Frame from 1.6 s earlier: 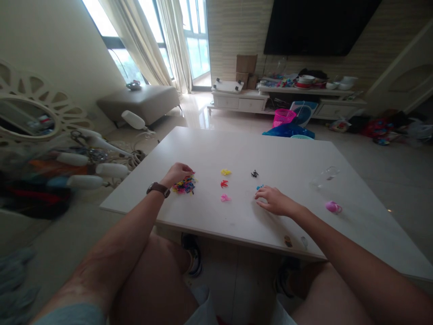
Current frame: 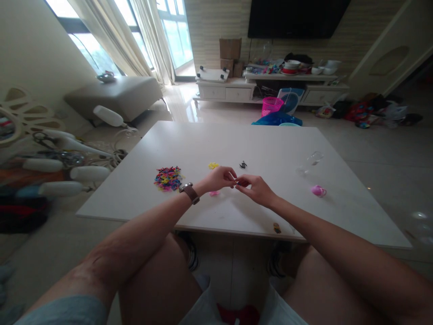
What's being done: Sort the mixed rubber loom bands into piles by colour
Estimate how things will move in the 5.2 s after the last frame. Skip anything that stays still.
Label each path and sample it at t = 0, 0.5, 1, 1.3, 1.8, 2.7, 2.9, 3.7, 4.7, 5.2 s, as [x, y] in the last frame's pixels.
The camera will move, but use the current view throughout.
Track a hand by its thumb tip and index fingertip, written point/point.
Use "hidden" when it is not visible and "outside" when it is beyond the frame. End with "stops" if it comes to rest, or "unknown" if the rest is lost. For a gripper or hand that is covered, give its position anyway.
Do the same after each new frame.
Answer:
dark blue loom band: [236, 181] [240, 180] [239, 181] [239, 181] [238, 183] [252, 175] [253, 176] hidden hidden hidden
left hand: [237, 186]/[236, 180] [219, 170]/[217, 169] [214, 163]/[213, 162] [234, 181]/[234, 181] [238, 186]/[237, 182] [204, 170]/[204, 169] [195, 163]/[195, 163] [179, 183]/[179, 180] [179, 180]/[176, 179] [189, 179]/[187, 176]
right hand: [236, 187]/[234, 183] [240, 181]/[241, 182] [241, 182]/[240, 184] [240, 183]/[240, 184] [238, 185]/[238, 187] [254, 175]/[253, 175] [254, 176]/[253, 176] [245, 179]/[244, 180] [244, 180]/[245, 184] [243, 182]/[242, 184]

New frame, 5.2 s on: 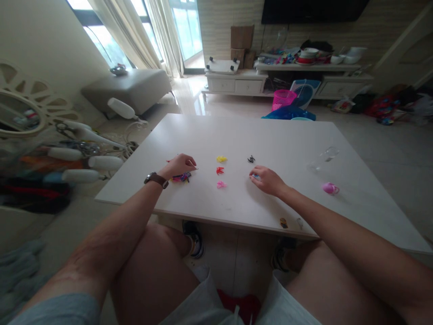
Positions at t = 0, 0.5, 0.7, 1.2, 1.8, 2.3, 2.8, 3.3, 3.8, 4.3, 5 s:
black loom band: [195, 169] [231, 174] [234, 174] [237, 172] [252, 162] hidden hidden hidden hidden hidden hidden
black loom band: hidden hidden hidden [230, 171] [228, 169] [231, 169] [234, 171] [252, 161] [255, 161] hidden hidden
left hand: [197, 170]/[195, 168] [231, 178]/[230, 174] [235, 178]/[234, 174] [231, 174]/[230, 170] [227, 172]/[228, 170] [230, 172]/[231, 169] [234, 174]/[235, 168] [209, 155]/[206, 153] [187, 161]/[185, 158] [187, 174]/[185, 171] [186, 175]/[185, 173]
right hand: [250, 177]/[249, 179] [241, 192]/[230, 182] [241, 189]/[231, 179] [244, 180]/[237, 176] [255, 166]/[251, 159] [237, 183]/[227, 175] [240, 185]/[230, 175] [253, 168]/[251, 160] [258, 167]/[257, 162] [260, 168]/[260, 164] [260, 168]/[259, 168]

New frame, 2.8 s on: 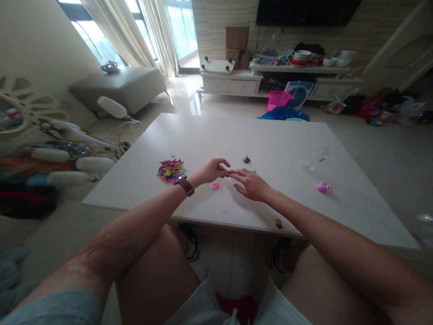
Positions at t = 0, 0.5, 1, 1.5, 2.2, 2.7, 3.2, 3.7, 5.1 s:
black loom band: [229, 172] [247, 161] [251, 161] hidden hidden hidden hidden hidden hidden
blue loom band: hidden hidden hidden hidden hidden hidden hidden [193, 170] [234, 171]
blue loom band: hidden hidden hidden hidden hidden hidden hidden [193, 170] [221, 180]
left hand: [230, 175]/[230, 169] [204, 155]/[200, 153] [181, 161]/[179, 159] [182, 175]/[180, 172] [181, 176]/[180, 175] [181, 168]/[181, 167] [179, 169]/[181, 167] [193, 168]/[192, 168] [224, 178]/[226, 174]
right hand: [235, 185]/[225, 176] [249, 168]/[247, 161] [254, 167]/[252, 162] [256, 168]/[256, 165] [255, 168]/[255, 168] [254, 168]/[254, 169] [252, 168]/[252, 170] [249, 171]/[248, 171] [239, 183]/[232, 175]

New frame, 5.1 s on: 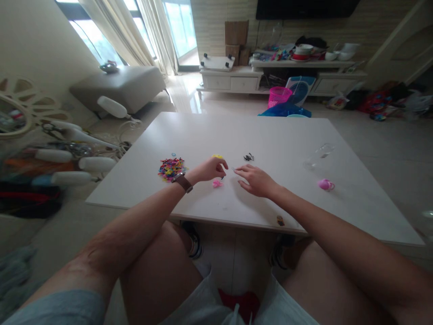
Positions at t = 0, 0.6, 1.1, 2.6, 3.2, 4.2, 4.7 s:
blue loom band: [235, 169] [253, 171] hidden hidden hidden hidden hidden
blue loom band: [223, 178] [224, 176] [225, 176] [228, 178] [229, 178] [254, 171] hidden
left hand: [225, 176]/[227, 172] [225, 174]/[225, 172] [225, 173]/[225, 172] [227, 175]/[228, 173] [227, 175]/[228, 173] [219, 169]/[219, 170] [184, 155]/[184, 154]
right hand: [240, 181]/[233, 173] [255, 173]/[253, 174] [250, 173]/[246, 173] [238, 188]/[228, 183] [237, 189]/[226, 183] [257, 173]/[256, 173] [261, 170]/[261, 171]

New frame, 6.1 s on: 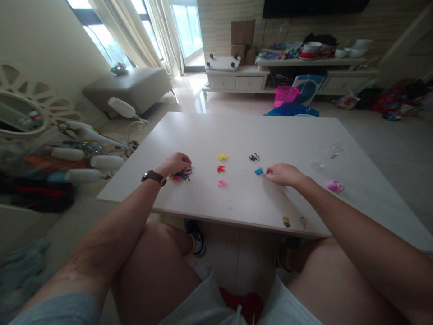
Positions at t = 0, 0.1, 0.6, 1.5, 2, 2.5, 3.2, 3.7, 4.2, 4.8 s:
red loom band: hidden [198, 169] [233, 178] [233, 179] [231, 180] [223, 172] stops
blue loom band: hidden hidden hidden [236, 179] [237, 179] [255, 167] [259, 169] [260, 170] [259, 171] hidden
left hand: [192, 167]/[191, 167] [199, 169]/[198, 168] [236, 179]/[233, 177] [239, 179]/[234, 176] [238, 178]/[234, 177] [222, 175]/[221, 174] [221, 176]/[220, 178] [220, 176]/[220, 178] [220, 177]/[219, 178] [216, 173]/[216, 174]
right hand: [267, 176]/[267, 175] [265, 174]/[265, 173] [247, 190]/[236, 184] [247, 192]/[233, 183] [247, 192]/[233, 183] [258, 175]/[251, 170] [262, 172]/[258, 167] [262, 174]/[259, 172] [262, 174]/[259, 174] [264, 173]/[264, 172]

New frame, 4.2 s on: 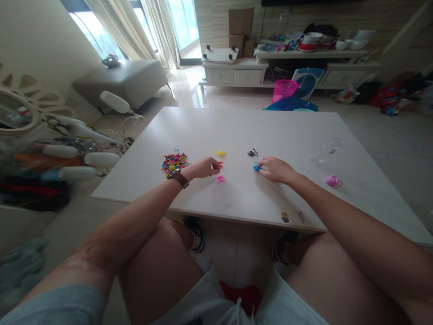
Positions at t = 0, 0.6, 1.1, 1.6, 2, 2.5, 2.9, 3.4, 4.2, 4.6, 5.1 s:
black loom band: hidden hidden hidden hidden hidden hidden hidden hidden [184, 161] [209, 167] [233, 170]
left hand: [218, 173]/[217, 175] [214, 169]/[214, 170] [185, 164]/[183, 162] [183, 168]/[183, 165] [182, 161]/[181, 160] [182, 160]/[181, 158] [183, 161]/[182, 158] [179, 161]/[182, 158] [183, 161]/[183, 159] [212, 166]/[211, 163] [237, 170]/[236, 164]
right hand: [261, 170]/[258, 170] [263, 169]/[263, 168] [265, 175]/[267, 172] [265, 175]/[267, 172] [265, 175]/[267, 172] [265, 175]/[267, 171] [265, 175]/[267, 171] [265, 175]/[267, 171] [265, 175]/[266, 171] [250, 169]/[245, 164] [243, 180]/[233, 173]

